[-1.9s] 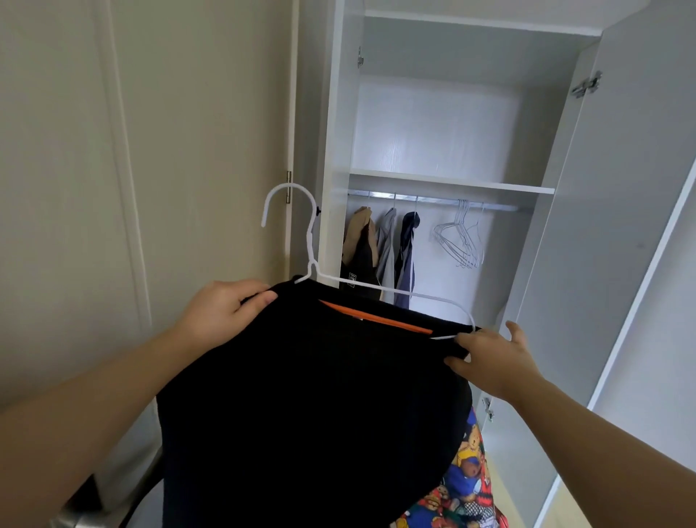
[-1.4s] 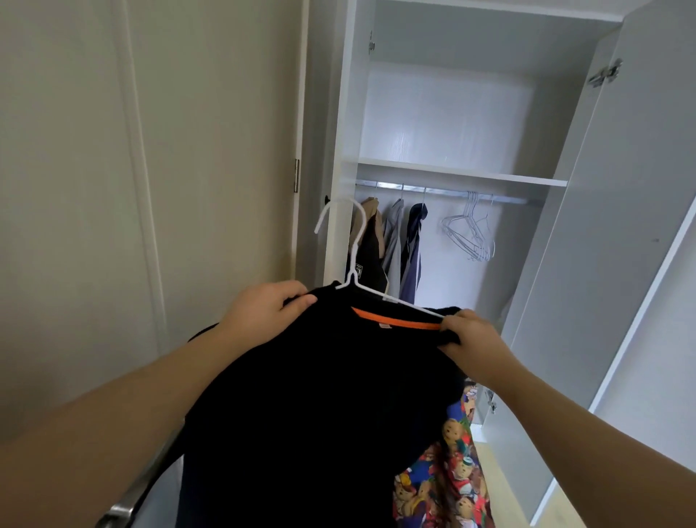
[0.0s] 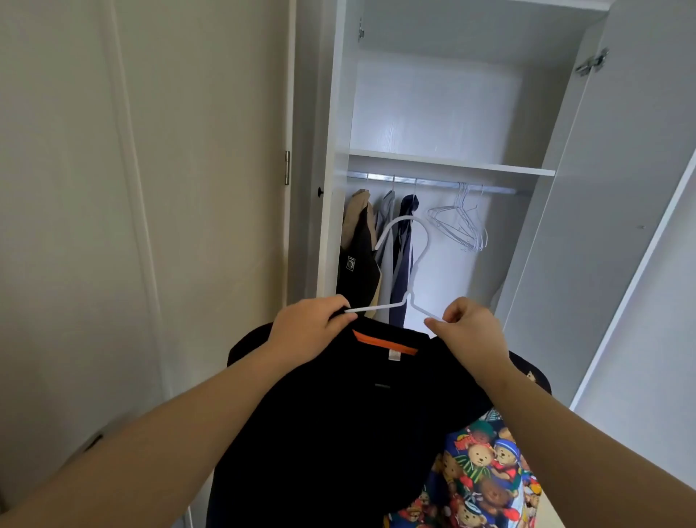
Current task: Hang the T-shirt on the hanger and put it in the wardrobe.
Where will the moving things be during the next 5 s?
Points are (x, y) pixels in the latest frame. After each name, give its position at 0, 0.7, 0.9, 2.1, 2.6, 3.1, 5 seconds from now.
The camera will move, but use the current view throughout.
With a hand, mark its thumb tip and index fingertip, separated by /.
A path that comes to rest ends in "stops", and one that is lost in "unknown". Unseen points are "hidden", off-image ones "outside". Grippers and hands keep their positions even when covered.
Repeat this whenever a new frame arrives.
black T-shirt with colorful bear-print sleeve: (364, 435) (382, 422) (378, 425) (380, 454) (419, 428) (536, 376) (439, 216)
white wire hanger: (409, 303) (450, 310) (443, 313) (404, 317) (431, 315) (502, 288) (433, 194)
left hand: (354, 308)/(350, 311) (312, 356)/(317, 295) (291, 334)/(296, 293) (369, 321)/(369, 331) (382, 303)/(388, 301) (435, 289)/(445, 291) (416, 204)/(420, 203)
right hand: (426, 316)/(442, 324) (426, 311)/(448, 328) (421, 314)/(444, 330) (413, 335)/(429, 346) (448, 342)/(465, 363) (505, 318)/(505, 323) (431, 203)/(434, 201)

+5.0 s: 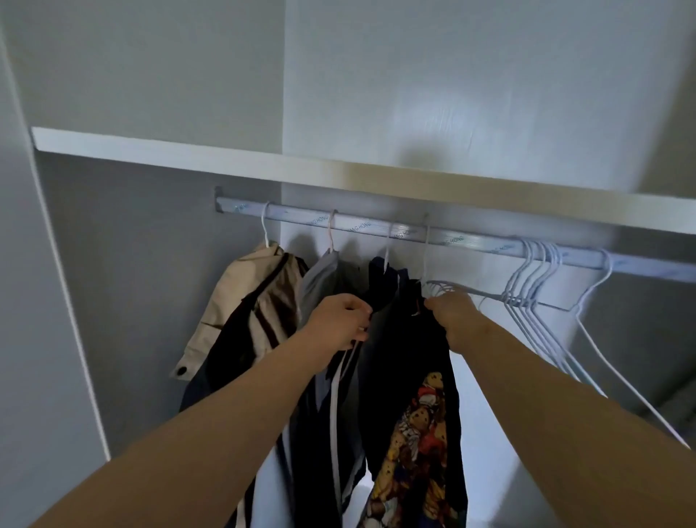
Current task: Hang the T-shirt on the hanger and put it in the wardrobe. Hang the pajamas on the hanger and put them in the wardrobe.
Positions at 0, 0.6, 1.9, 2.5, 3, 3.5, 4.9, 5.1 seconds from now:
black T-shirt with colorful bear-print sleeve: (413, 414) outside hidden hidden hidden hidden hidden hidden
white wire hanger: (423, 285) (410, 299) stops
left hand: (364, 314)/(375, 314) (297, 408)/(307, 416) unknown
right hand: (426, 300)/(431, 300) (367, 406)/(363, 410) unknown

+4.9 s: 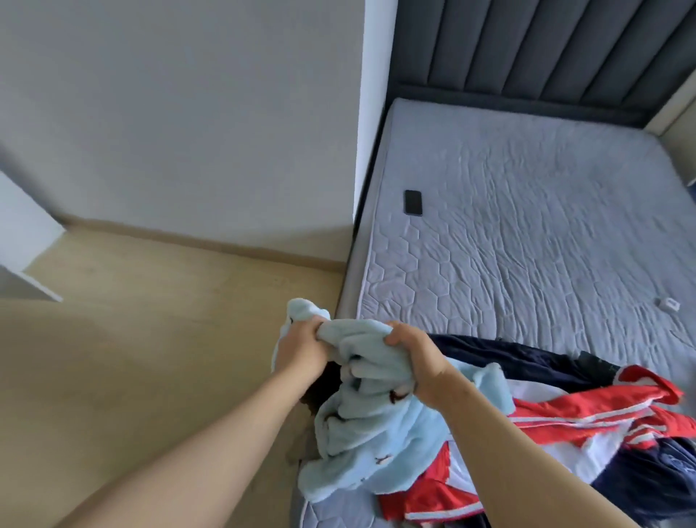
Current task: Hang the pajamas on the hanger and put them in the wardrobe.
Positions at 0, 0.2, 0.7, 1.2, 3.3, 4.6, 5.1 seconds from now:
light blue fleece pajama top: (375, 408) (321, 401) (156, 355) outside outside outside outside
left hand: (329, 334)/(338, 332) (231, 297)/(253, 279) outside outside unknown
right hand: (382, 340)/(371, 344) (311, 325)/(316, 323) (56, 247)/(48, 235) outside outside outside outside

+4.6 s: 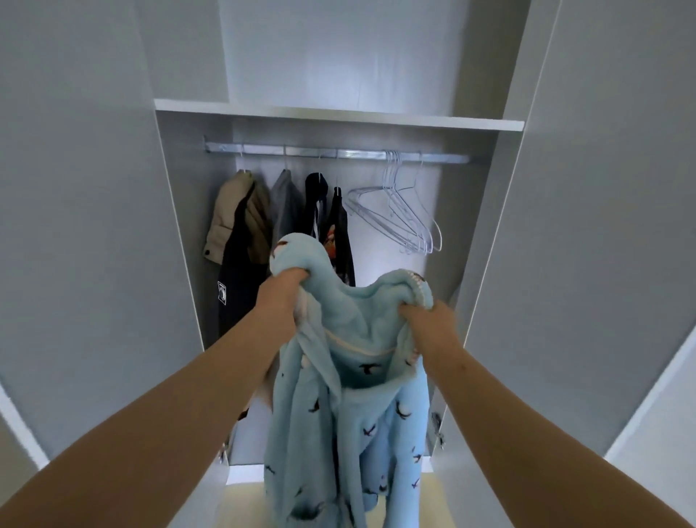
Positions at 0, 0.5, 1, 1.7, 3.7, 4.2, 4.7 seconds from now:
light blue fleece pajama top: (348, 392) (357, 303) (361, 257) (357, 246) hidden hidden (317, 293)
white wire hanger: hidden hidden hidden (394, 201) (353, 202) (361, 189) (363, 233)
right hand: (402, 304)/(402, 307) (384, 230)/(388, 232) (397, 215)/(395, 215) (398, 216)/(400, 210) (355, 200)/(355, 204) (361, 186)/(362, 191) (357, 261)/(369, 263)

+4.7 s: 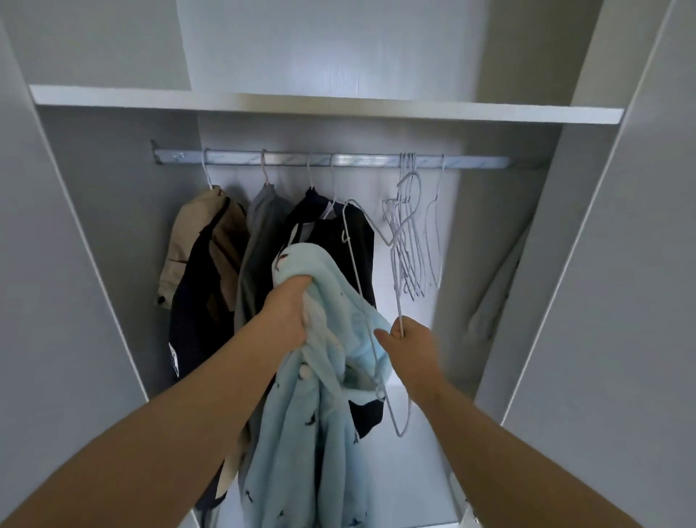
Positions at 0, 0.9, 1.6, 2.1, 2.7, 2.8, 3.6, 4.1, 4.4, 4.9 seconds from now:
light blue fleece pajama top: (318, 386) outside outside outside hidden hidden outside hidden outside outside
white wire hanger: (386, 288) outside hidden hidden outside outside outside hidden hidden outside
left hand: (312, 276)/(310, 283) outside/(226, 514) outside outside unknown
right hand: (377, 331)/(399, 341) outside unknown

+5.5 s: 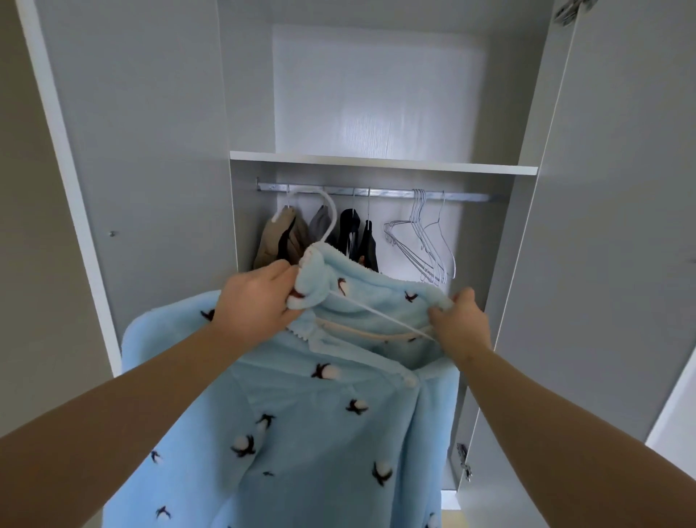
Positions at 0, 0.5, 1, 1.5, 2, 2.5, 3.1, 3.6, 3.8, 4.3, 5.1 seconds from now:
light blue fleece pajama top: (310, 397) (330, 399) (339, 401) (373, 408) (381, 408) (417, 425) (461, 400) (426, 313) (412, 287) (397, 257) (398, 262)
white wire hanger: (324, 285) (318, 272) (334, 284) (379, 301) (392, 295) (432, 312) (455, 296) (419, 246) (407, 229) (394, 203) (392, 213)
left hand: (304, 289)/(292, 282) (310, 271)/(305, 260) (333, 289)/(323, 268) (330, 311)/(340, 311) (345, 244)/(341, 277) (407, 291)/(397, 298) (395, 295)/(402, 292) (375, 254)/(383, 251) (371, 243)/(381, 239) (368, 236)/(376, 230) (373, 241)/(378, 234)
right hand: (435, 307)/(450, 307) (342, 281)/(350, 310) (358, 308)/(384, 318) (412, 294)/(436, 320) (447, 297)/(471, 330) (481, 308)/(493, 340) (498, 317)/(496, 334) (438, 262)/(436, 266) (421, 246)/(419, 248) (398, 220)/(397, 221) (394, 229)/(397, 232)

